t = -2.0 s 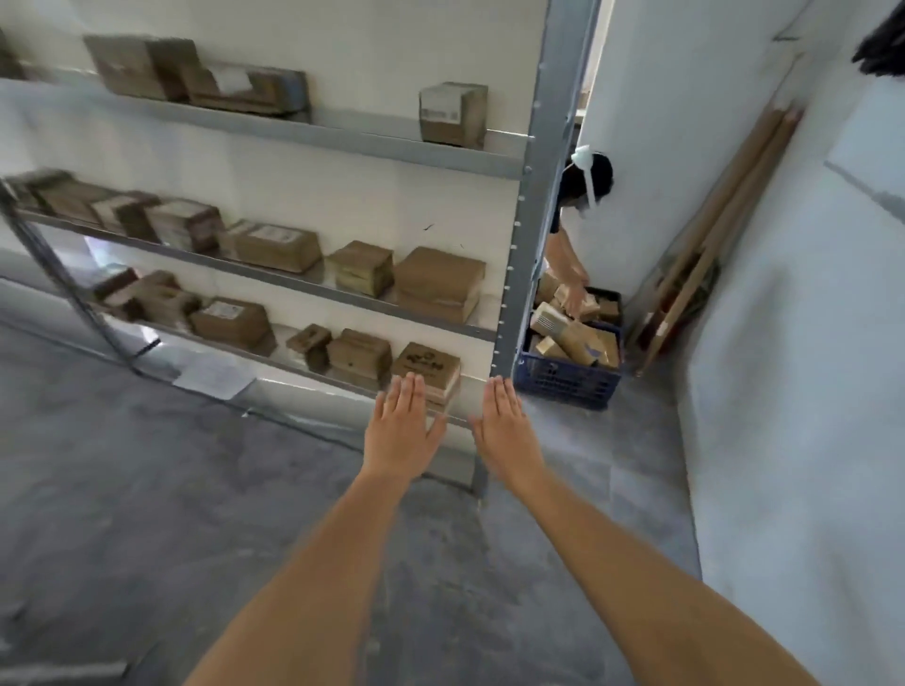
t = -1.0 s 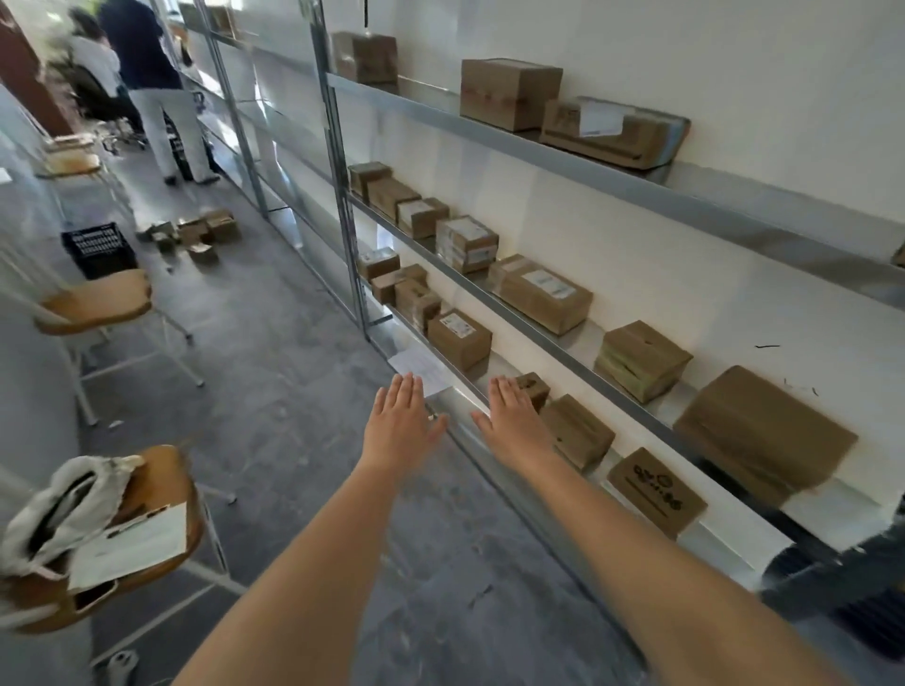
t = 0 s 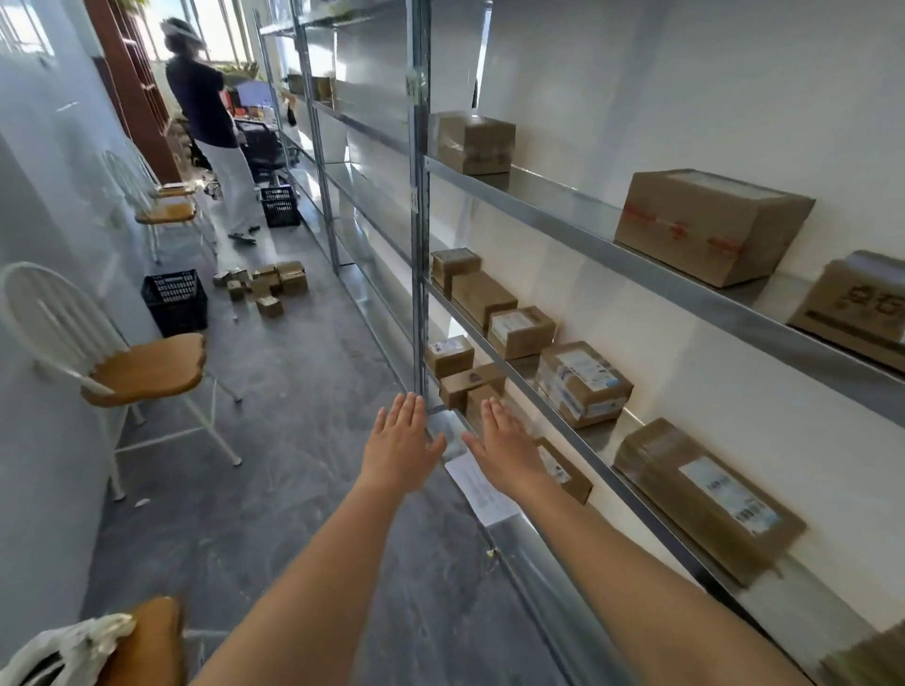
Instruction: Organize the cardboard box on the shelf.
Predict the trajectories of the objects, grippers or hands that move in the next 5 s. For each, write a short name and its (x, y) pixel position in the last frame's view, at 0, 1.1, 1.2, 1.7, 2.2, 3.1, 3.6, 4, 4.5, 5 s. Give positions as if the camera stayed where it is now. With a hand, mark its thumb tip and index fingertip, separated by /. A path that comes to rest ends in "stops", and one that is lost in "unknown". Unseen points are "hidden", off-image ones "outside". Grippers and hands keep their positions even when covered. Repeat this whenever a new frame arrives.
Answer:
large taped cardboard box: (472, 143) (472, 143) (472, 143) (472, 143) (466, 143) (457, 125) (469, 119) (464, 106) (464, 128) (448, 140)
left hand: (443, 428)/(418, 390) (386, 263)/(378, 244) (382, 252)/(375, 234) (420, 162)/(415, 149) (431, 119)/(431, 128) (420, 98)/(441, 115) (428, 99)/(443, 99) (427, 71)/(450, 84) (432, 99)/(441, 114) (419, 130)/(427, 133)
right hand: (463, 429)/(488, 395) (403, 267)/(426, 255) (402, 256)/(424, 245) (431, 147)/(448, 130) (459, 139)/(492, 129) (461, 97)/(466, 111) (458, 85)/(488, 116) (471, 106)/(476, 132) (472, 96)/(500, 128) (456, 129)/(478, 132)

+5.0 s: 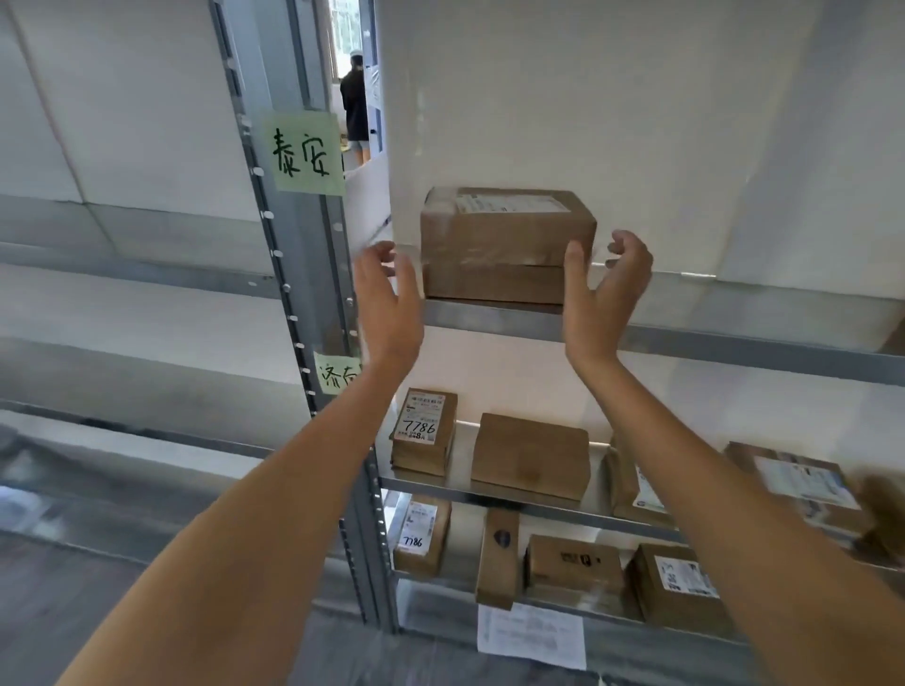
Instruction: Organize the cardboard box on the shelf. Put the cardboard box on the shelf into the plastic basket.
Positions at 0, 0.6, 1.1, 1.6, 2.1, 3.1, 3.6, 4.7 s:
flat cardboard box with white handwritten note: (532, 455) (532, 455) (532, 455) (532, 455) (532, 455) (540, 435) (536, 439) (583, 486)
left hand: (404, 254)/(403, 250) (405, 401)/(405, 395) (408, 405)/(418, 411) (401, 412)/(416, 420) (479, 411)/(472, 393) (472, 407)/(486, 418) (484, 404)/(493, 415) (523, 430)/(529, 433)
right hand: (575, 243)/(608, 236) (453, 421)/(455, 428) (459, 432)/(449, 424) (447, 431)/(441, 426) (563, 432)/(577, 429) (605, 426)/(597, 438) (594, 442)/(593, 450) (659, 502)/(645, 510)

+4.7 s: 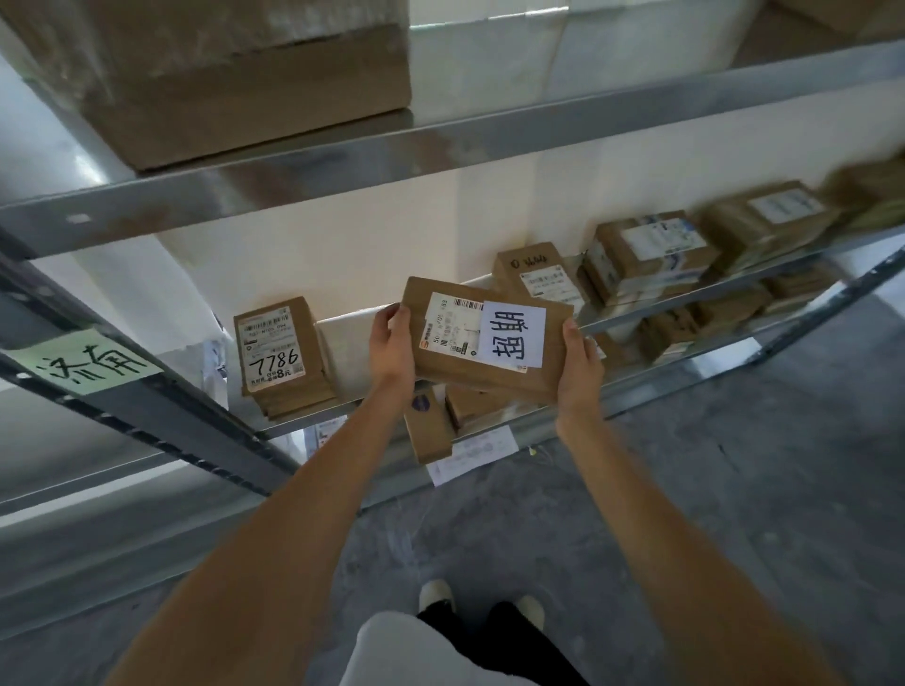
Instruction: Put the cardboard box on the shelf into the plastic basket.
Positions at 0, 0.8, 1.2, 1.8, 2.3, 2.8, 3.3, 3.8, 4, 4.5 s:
flat cardboard box with white handwritten note: (486, 337) (859, 422) outside outside outside outside outside outside outside outside
left hand: (402, 308)/(409, 308) (781, 349)/(793, 367) outside outside outside outside outside outside outside outside
right hand: (566, 324)/(553, 335) outside outside outside outside outside outside outside outside outside

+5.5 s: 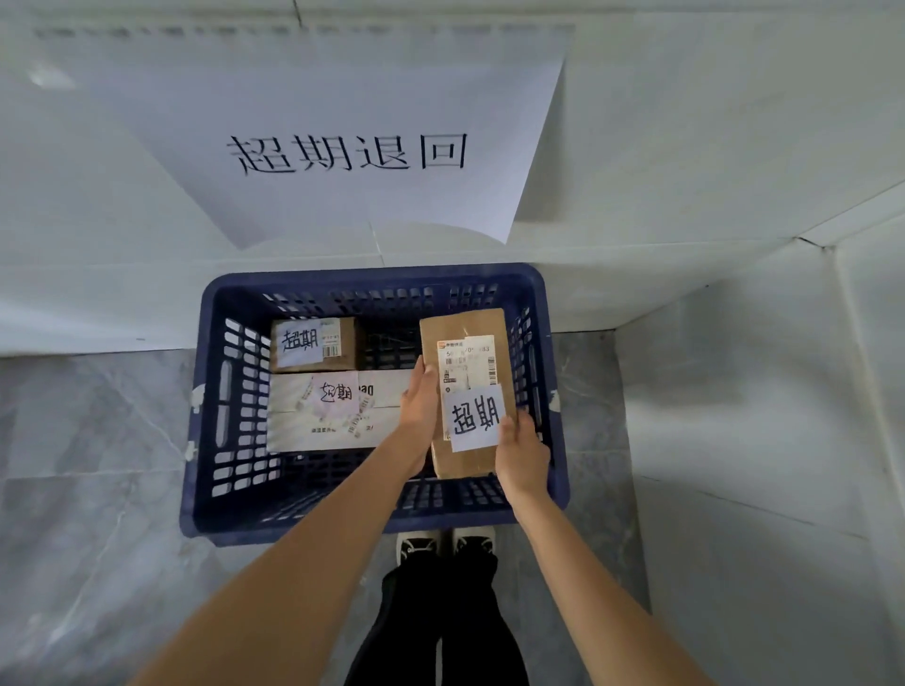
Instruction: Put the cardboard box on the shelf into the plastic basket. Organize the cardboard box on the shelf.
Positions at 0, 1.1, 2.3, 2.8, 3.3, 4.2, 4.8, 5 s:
left hand: (435, 360)/(430, 354) (447, 365)/(450, 375) outside unknown
right hand: (511, 416)/(507, 411) (503, 388)/(498, 395) outside unknown

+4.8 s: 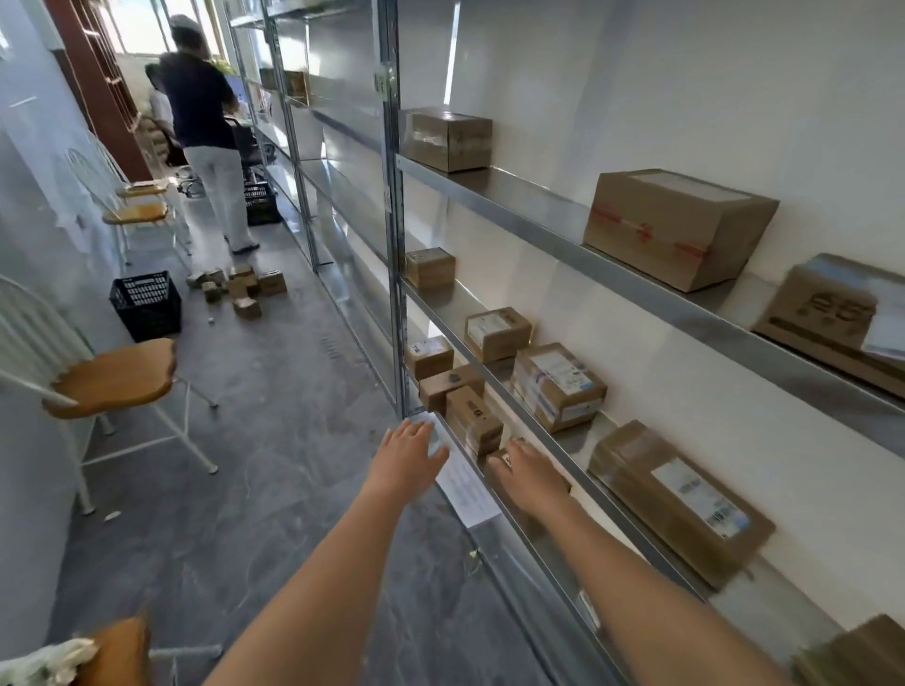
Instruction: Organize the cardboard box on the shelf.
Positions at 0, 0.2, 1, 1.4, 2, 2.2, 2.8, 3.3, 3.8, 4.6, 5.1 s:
cardboard box with blue-printed tape: (559, 385) (559, 385) (559, 385) (559, 385) (559, 385) (559, 385) (559, 385) (559, 385) (556, 385) (545, 368) (541, 369)
left hand: (446, 442)/(430, 415) (438, 399)/(426, 378) (456, 303)/(449, 306) (476, 302)/(476, 310) (476, 310)/(480, 312) (477, 302)/(478, 307) (470, 308)/(481, 310) (504, 319)/(510, 318) (527, 343)/(532, 349) (524, 326)/(531, 343) (563, 313)/(574, 310)
right hand: (492, 455)/(507, 441) (468, 416)/(480, 403) (494, 322)/(499, 329) (511, 324)/(517, 333) (497, 322)/(500, 326) (503, 322)/(495, 326) (496, 315)/(491, 324) (580, 341)/(591, 351) (593, 392)/(580, 404) (577, 380)/(561, 375) (606, 383)/(608, 390)

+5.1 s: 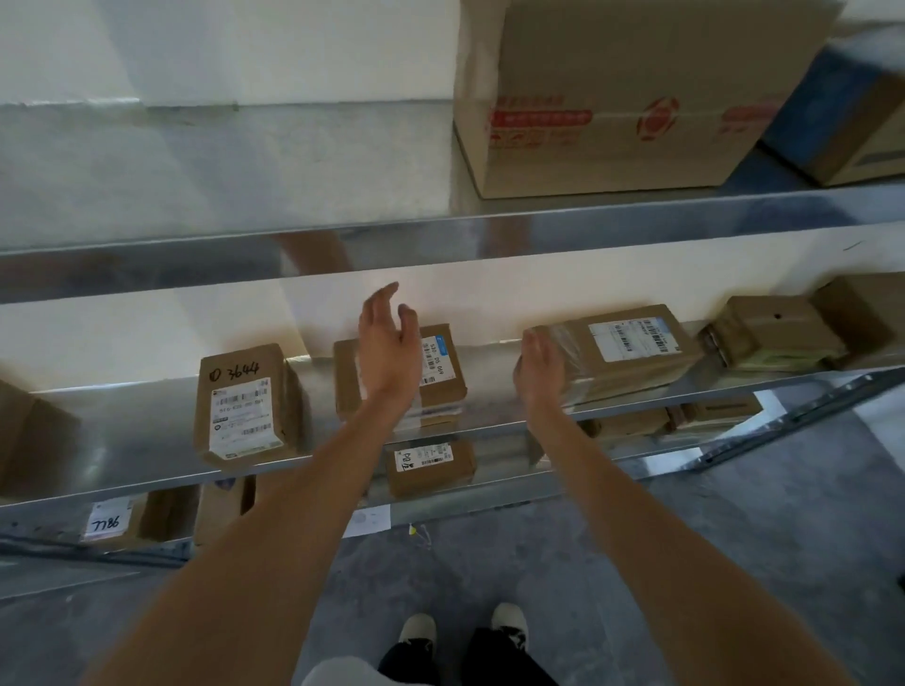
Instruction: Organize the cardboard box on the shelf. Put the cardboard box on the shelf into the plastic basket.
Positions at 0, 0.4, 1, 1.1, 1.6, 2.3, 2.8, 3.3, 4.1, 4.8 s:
long cardboard box with barcode label: (619, 354) (607, 357) (596, 351) (594, 349) (590, 338) (560, 360) stops
small cardboard box with yellow tape and pink note: (772, 334) (772, 334) (772, 334) (772, 334) (772, 334) (772, 334) (742, 335) (737, 338) (742, 334) (734, 334)
left hand: (400, 305)/(395, 284) (545, 332)/(516, 331) (544, 345)/(534, 353) (542, 356)/(528, 350) (528, 335)/(540, 343) (688, 284)/(667, 263) (772, 315)/(745, 321) (769, 327)/(758, 332) (766, 311)/(780, 325) (774, 299)/(759, 315)
right hand: (527, 334)/(519, 335) (683, 319)/(679, 323) (687, 337)/(663, 341) (688, 347)/(669, 339) (687, 330)/(666, 332) (805, 302)/(774, 319) (832, 318)/(816, 316) (827, 320)/(803, 323) (845, 295)/(805, 315) (831, 301)/(802, 313)

